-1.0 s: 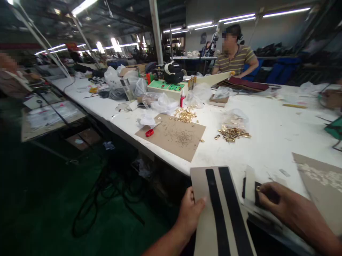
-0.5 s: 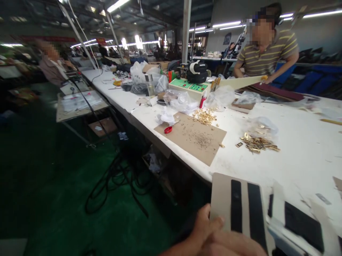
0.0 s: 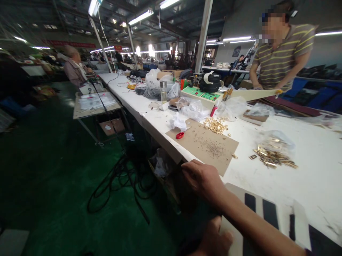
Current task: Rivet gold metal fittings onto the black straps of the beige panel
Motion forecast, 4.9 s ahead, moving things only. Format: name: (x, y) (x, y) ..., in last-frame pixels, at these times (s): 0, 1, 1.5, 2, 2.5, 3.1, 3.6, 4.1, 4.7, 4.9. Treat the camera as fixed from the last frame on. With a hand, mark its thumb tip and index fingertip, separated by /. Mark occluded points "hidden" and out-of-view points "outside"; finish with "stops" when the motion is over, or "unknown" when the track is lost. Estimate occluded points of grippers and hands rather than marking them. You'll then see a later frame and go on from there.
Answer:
beige panel with black straps: (252, 217) hidden hidden (267, 212) (277, 228) (292, 240) (287, 239) stops
gold oval metal fitting: hidden (246, 151) (241, 151) (300, 167) outside (338, 214) (331, 221) (329, 221) (326, 221) (325, 222)
right hand: (188, 172)/(183, 171) (248, 154)/(245, 151) (242, 147)/(241, 150) (305, 165)/(292, 169) outside/(341, 207) (329, 220)/(321, 219) (332, 227)/(325, 222) (326, 227)/(317, 223) (329, 226)/(327, 227) (330, 228)/(324, 227)

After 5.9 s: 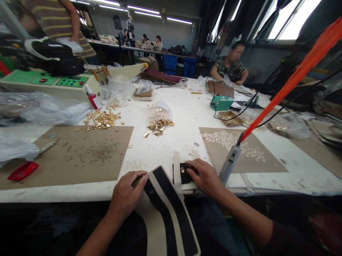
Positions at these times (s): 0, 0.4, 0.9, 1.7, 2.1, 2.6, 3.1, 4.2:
beige panel with black straps: (164, 215) (176, 222) (186, 212) (176, 205) (173, 208) (176, 220) (186, 226) (188, 197)
small metal rivet screw: hidden hidden hidden hidden hidden (177, 187) hidden (186, 170)
left hand: (146, 177)/(147, 176) (165, 173)/(165, 173) (172, 184)/(169, 175) (169, 184)/(168, 181) (168, 186)/(167, 182) (171, 188)/(169, 179) (181, 195)/(179, 188) (183, 169)/(183, 169)
right hand: (188, 170)/(184, 165) (176, 188)/(175, 180) (191, 177)/(187, 178) (191, 153)/(188, 155) (191, 153)/(190, 154) (181, 189)/(179, 190) (190, 190)/(192, 189) (190, 169)/(196, 160)

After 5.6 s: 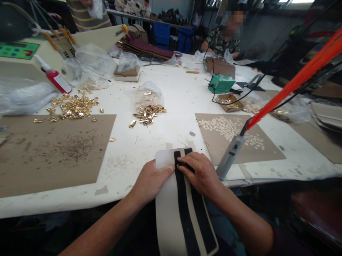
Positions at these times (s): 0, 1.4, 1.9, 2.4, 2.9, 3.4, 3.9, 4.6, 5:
beige panel with black straps: (183, 205) (178, 204) (178, 197) (178, 191) (177, 190) (176, 185) (177, 184) (177, 182) (174, 183)
small metal rivet screw: (178, 166) (179, 174) (179, 179) (179, 176) (180, 182) (179, 181) (178, 178) stops
left hand: (174, 167)/(175, 166) (174, 164)/(173, 166) (173, 161)/(171, 165) (174, 159)/(172, 165) (177, 171)/(176, 177) (176, 163)/(175, 170) (175, 159)/(174, 166) (172, 160)/(171, 162) (171, 161)/(171, 162)
right hand: (180, 167)/(177, 161) (182, 175)/(182, 175) (182, 180)/(182, 180) (182, 178)/(182, 177) (184, 186)/(184, 185) (182, 182)/(181, 181) (180, 180)/(180, 178) stops

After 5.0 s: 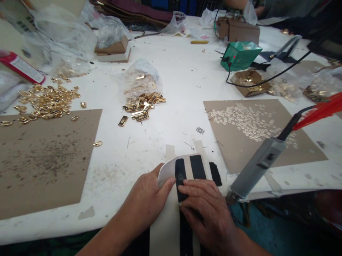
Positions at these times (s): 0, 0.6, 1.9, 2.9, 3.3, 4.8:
beige panel with black straps: (177, 213) (178, 219) (181, 243) (184, 243) (183, 242) (176, 244)
small metal rivet screw: (180, 205) (180, 195) hidden (179, 185) stops
grey electric screwdriver with orange strap: (257, 168) (257, 168) (257, 168) (257, 168) (249, 174) (202, 157)
left hand: (173, 176)/(173, 174) (169, 176)/(162, 155) (181, 192)/(180, 180) (181, 191)/(181, 182) (180, 192)/(180, 182) (179, 189)/(179, 182)
right hand: (185, 206)/(184, 208) (184, 198)/(183, 199) (182, 182)/(185, 185) (266, 205)/(269, 194) (256, 179)/(241, 169) (163, 182)/(176, 179)

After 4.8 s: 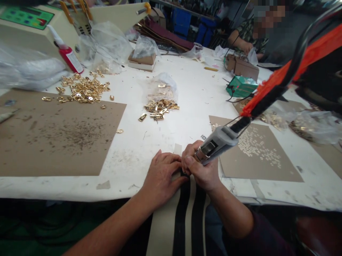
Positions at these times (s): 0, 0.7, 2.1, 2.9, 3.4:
beige panel with black straps: (179, 217) (186, 219) (211, 247) (194, 202) (182, 193)
grey electric screwdriver with orange strap: (213, 147) (282, 154) hidden (285, 211) (285, 211)
left hand: (185, 176)/(187, 171) (187, 179)/(188, 171) outside/(194, 218) unknown
right hand: (184, 159)/(189, 162) (240, 159)/(226, 156) unknown

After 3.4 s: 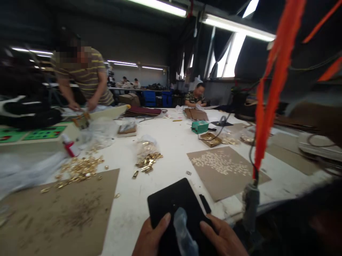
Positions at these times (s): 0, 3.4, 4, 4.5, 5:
beige panel with black straps: (179, 222) (162, 240) (160, 236) (158, 233) outside
left hand: (166, 216)/(171, 212) (150, 224)/(144, 234) unknown
right hand: (200, 223)/(198, 232) (182, 210)/(180, 210) (182, 209)/(179, 206) (182, 210)/(179, 209) (206, 217)/(197, 212)

